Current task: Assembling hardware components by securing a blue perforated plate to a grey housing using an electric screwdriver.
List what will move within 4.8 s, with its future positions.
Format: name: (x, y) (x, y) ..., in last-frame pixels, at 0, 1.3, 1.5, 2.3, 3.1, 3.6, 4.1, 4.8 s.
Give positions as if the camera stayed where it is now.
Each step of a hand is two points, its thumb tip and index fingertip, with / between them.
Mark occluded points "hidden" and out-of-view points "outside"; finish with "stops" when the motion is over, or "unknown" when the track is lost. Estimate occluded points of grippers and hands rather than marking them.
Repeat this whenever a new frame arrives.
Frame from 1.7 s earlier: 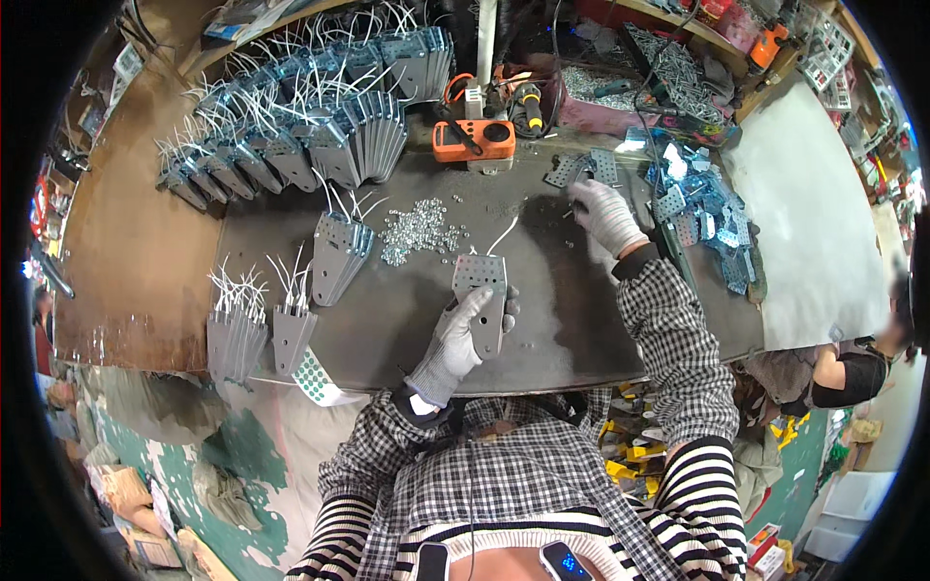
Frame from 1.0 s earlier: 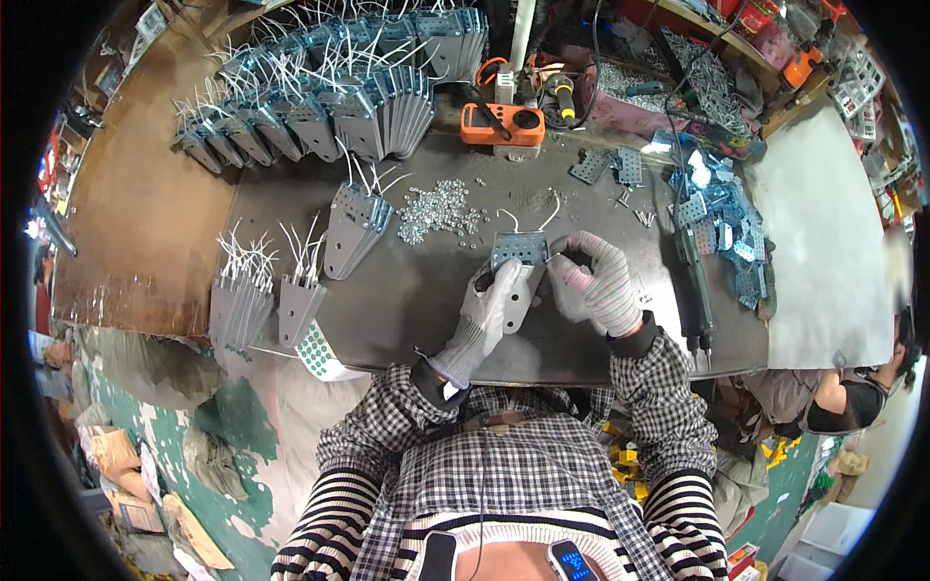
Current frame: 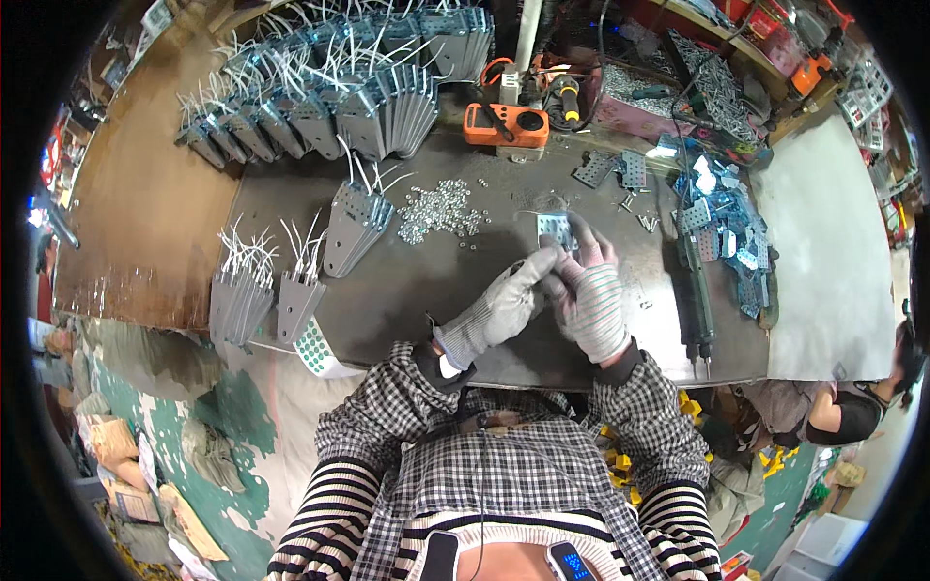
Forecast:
dark green electric screwdriver: (696, 299) (696, 299) (696, 299) (696, 299) (696, 299) (696, 299) (696, 299) (708, 271)
grey housing with white wires: (558, 261) (569, 281) (568, 281) (560, 281) (537, 276) (534, 275) (534, 279) (535, 291)
blue perforated plate: (554, 229) hidden hidden hidden (544, 241) (540, 245) stops
blue perforated plate: (593, 170) (556, 255) (556, 255) (546, 250) (533, 247) stops
left hand: (551, 257)/(574, 265) (531, 246)/(526, 241) (535, 246)/(524, 243) (529, 243)/(519, 234) (505, 229)/(503, 226) (462, 242)/(457, 238) (528, 269)/(525, 263) (517, 269)/(524, 255)
right hand: (560, 279)/(554, 235) (569, 303)/(579, 243) (568, 301)/(581, 239) (565, 303)/(571, 244) (527, 308)/(544, 255) (527, 310)/(548, 257) (524, 301)/(555, 257) (696, 292)/(709, 276)

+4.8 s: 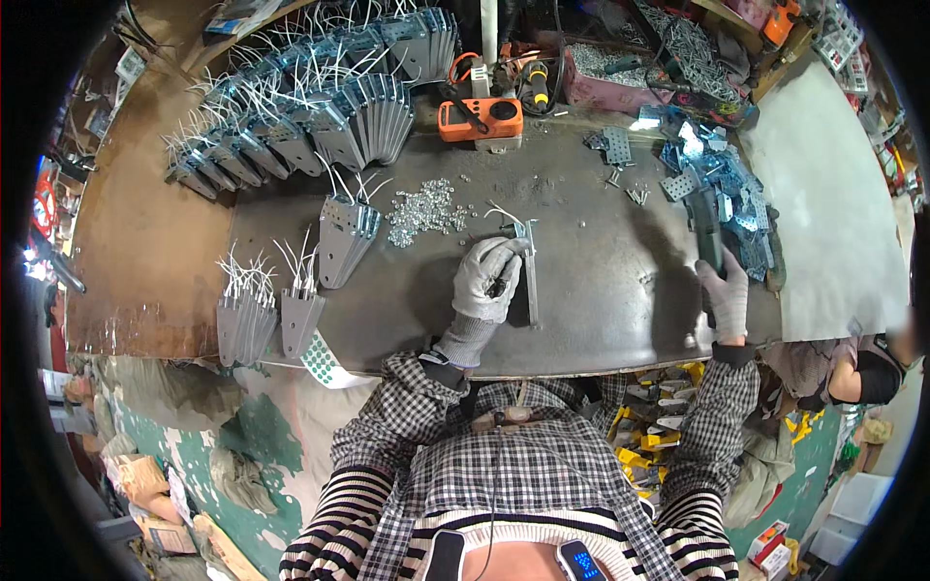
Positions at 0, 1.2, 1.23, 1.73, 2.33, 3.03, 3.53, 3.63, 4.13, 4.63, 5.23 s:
dark green electric screwdriver: (708, 240) (641, 248) (641, 248) (639, 247) (637, 247) (638, 248) (639, 248) (639, 248) (641, 248) (640, 250) (642, 241)
right hand: (698, 263)/(711, 245) (657, 230)/(653, 217) (657, 230)/(653, 217) (653, 231)/(649, 213) (655, 232)/(650, 216) (655, 233)/(651, 216) (654, 232)/(650, 218) (655, 233)/(651, 218) (655, 233)/(652, 218) (653, 233)/(649, 215) (656, 222)/(651, 211)

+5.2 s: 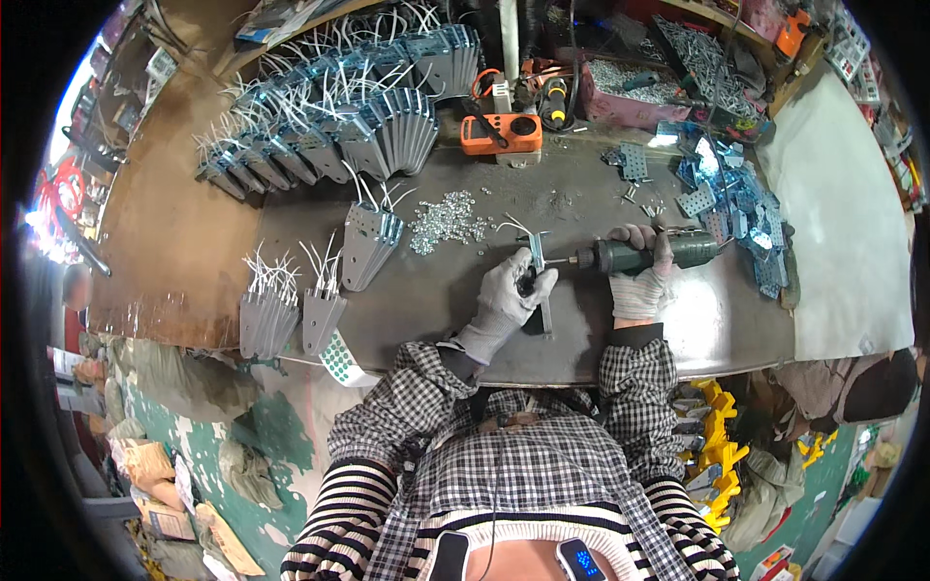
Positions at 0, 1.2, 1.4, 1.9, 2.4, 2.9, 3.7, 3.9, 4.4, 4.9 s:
grey housing with white wires: (545, 293) (539, 266) (536, 267) (536, 258) (536, 258) (535, 259) (542, 257) (539, 257) stops
blue perforated plate: (539, 253) (544, 279) (541, 279) (543, 282) (543, 282) (541, 281) (549, 281) (547, 281) stops
blue perforated plate: (533, 251) (537, 279) (534, 280) (537, 282) (537, 282) (536, 281) (544, 281) (541, 281) stops
left hand: (540, 265)/(535, 273) (546, 306)/(542, 255) (541, 302)/(540, 255) (474, 252)/(478, 253) (486, 238)/(496, 251) (521, 274)/(521, 264) (525, 271)/(533, 260) (521, 274)/(528, 262) (526, 274)/(529, 266) (528, 257)/(526, 264)

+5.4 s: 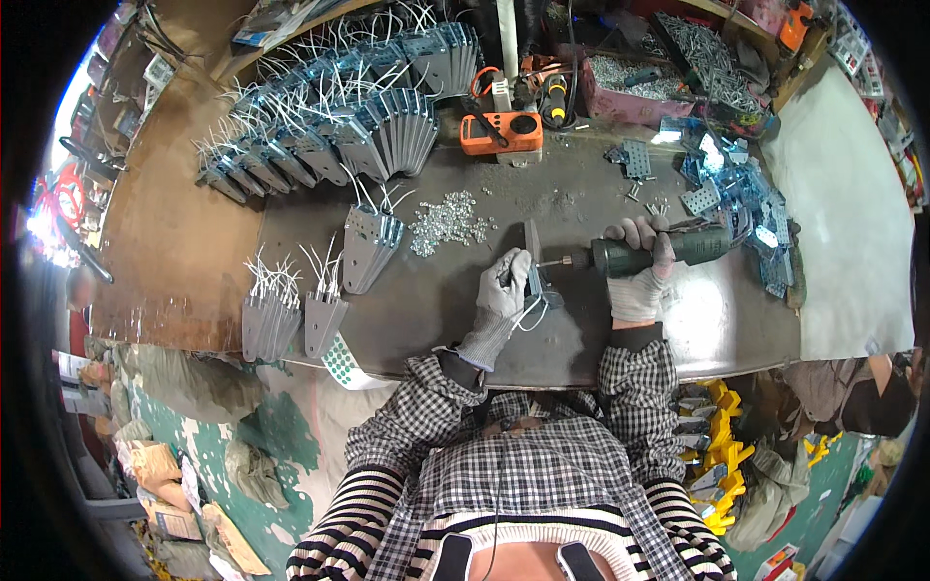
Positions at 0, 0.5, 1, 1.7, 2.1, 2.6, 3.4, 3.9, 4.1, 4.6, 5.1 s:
dark green electric screwdriver: (650, 251) (672, 199) (705, 249) (715, 286) stops
grey housing with white wires: (533, 254) (517, 264) (512, 240) (353, 249) stops
grey housing with white wires: (323, 325) (323, 325) (323, 325) (329, 315) (311, 318) (544, 315) (543, 295) (541, 291) (546, 291) (558, 294) (574, 249)
blue perforated plate: (538, 282) (518, 295) (523, 241) hidden hidden hidden hidden hidden hidden hidden hidden
blue perforated plate: (636, 160) (636, 160) (636, 160) (636, 160) (644, 160) (526, 287) (545, 264) (540, 258) (544, 255) (553, 251) (567, 215)
left hand: (521, 256)/(523, 268) (497, 290)/(521, 262) (495, 267)/(490, 208) (348, 319)/(297, 293) (307, 321)/(296, 298) (536, 290)/(558, 285) (553, 272)/(564, 270) (548, 269)/(559, 273) (546, 263)/(562, 265) (555, 273)/(566, 273) (563, 252)/(591, 260)
right hand: (664, 233)/(662, 220) (653, 208)/(640, 179) (717, 276)/(734, 256) (635, 259)/(640, 234) (659, 173)/(654, 150) (559, 255)/(551, 229) (641, 178)/(641, 178) (610, 219)/(603, 207) (582, 267)/(578, 254) (565, 264)/(561, 251) (570, 262)/(565, 218)

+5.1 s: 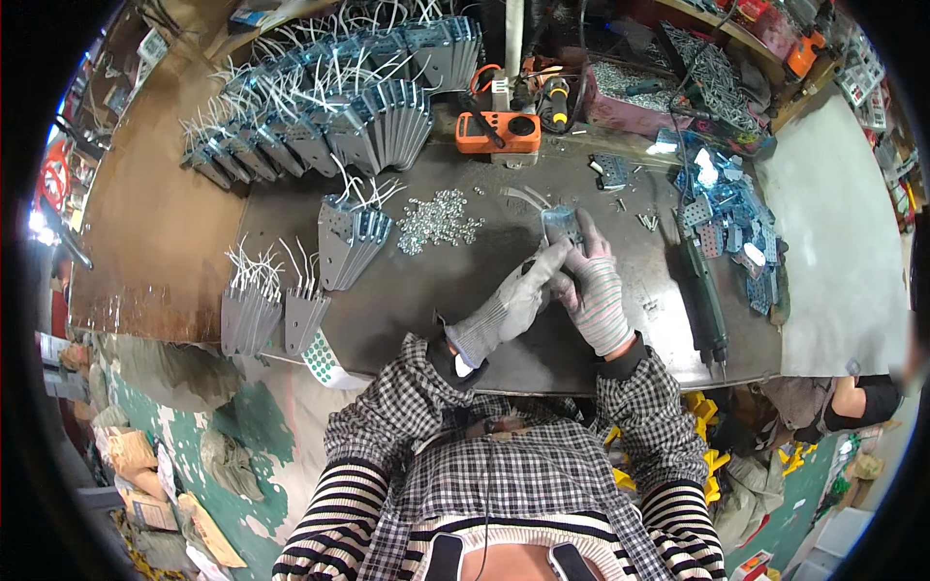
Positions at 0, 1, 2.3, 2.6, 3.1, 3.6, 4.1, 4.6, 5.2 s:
dark green electric screwdriver: (706, 304) (706, 304) (706, 304) (706, 304) (706, 304) (706, 304) (706, 304) (709, 290) (662, 269)
grey housing with white wires: (567, 259) (580, 264) (560, 273) (555, 275) (551, 276) (551, 276) (552, 278) (552, 290) (548, 290)
blue perforated plate: (561, 224) hidden hidden hidden (556, 246) (558, 246) (555, 246) stops
blue perforated plate: (612, 171) (584, 235) (546, 247) (549, 248) (545, 248) stops
left hand: (555, 261)/(582, 271) (552, 228)/(554, 219) (534, 239)/(533, 225) (549, 240)/(545, 236) (482, 238)/(481, 228) (484, 244)/(483, 242) (539, 267)/(539, 257) stops
right hand: (560, 270)/(559, 226) (589, 280)/(597, 225) (549, 301)/(569, 247) (544, 292)/(562, 247) (546, 301)/(559, 250) (545, 301)/(565, 249) (541, 294)/(565, 251) (705, 306)/(722, 287) (685, 250)/(677, 238)

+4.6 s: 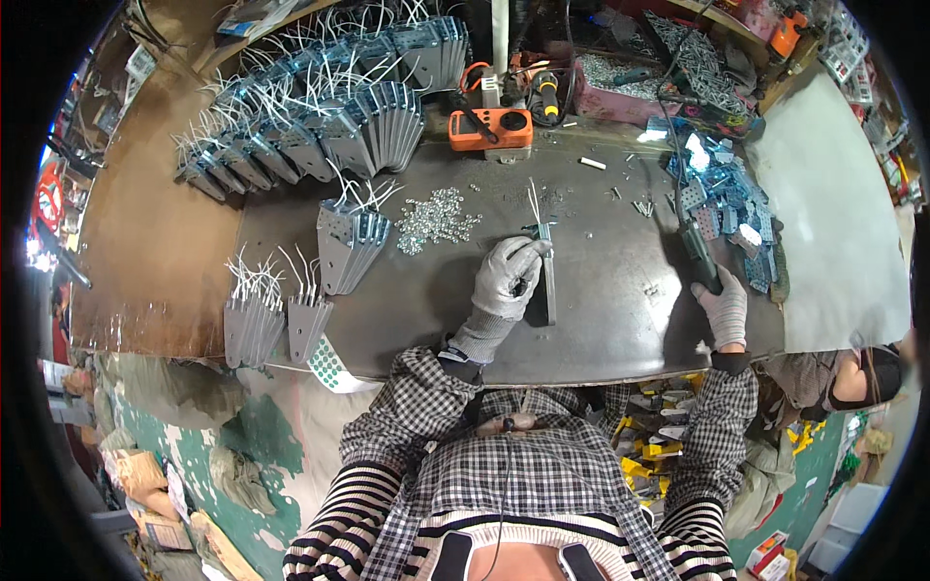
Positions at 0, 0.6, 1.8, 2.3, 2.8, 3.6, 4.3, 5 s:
dark green electric screwdriver: (705, 269) (655, 251) (652, 252) (642, 238) (629, 258) (646, 267) stops
grey housing with white wires: (549, 282) (545, 282) (546, 276) (562, 269) (541, 287) (537, 260) stops
blue perforated plate: (548, 240) (542, 239) (547, 243) (561, 228) (546, 277) stops
blue perforated plate: (542, 235) (536, 236) (541, 241) hidden hidden (539, 282) stops
left hand: (535, 264)/(544, 246) (532, 262)/(538, 247) (553, 266)/(538, 235) (545, 245)/(540, 232) (524, 305)/(518, 291) (549, 306)/(549, 260) (439, 249)/(442, 252) (486, 254)/(493, 255)
right hand: (702, 286)/(718, 265) (677, 231)/(668, 220) (670, 232)/(662, 224) (660, 217)/(642, 205) (646, 248)/(652, 234) (667, 250)/(661, 234) stops

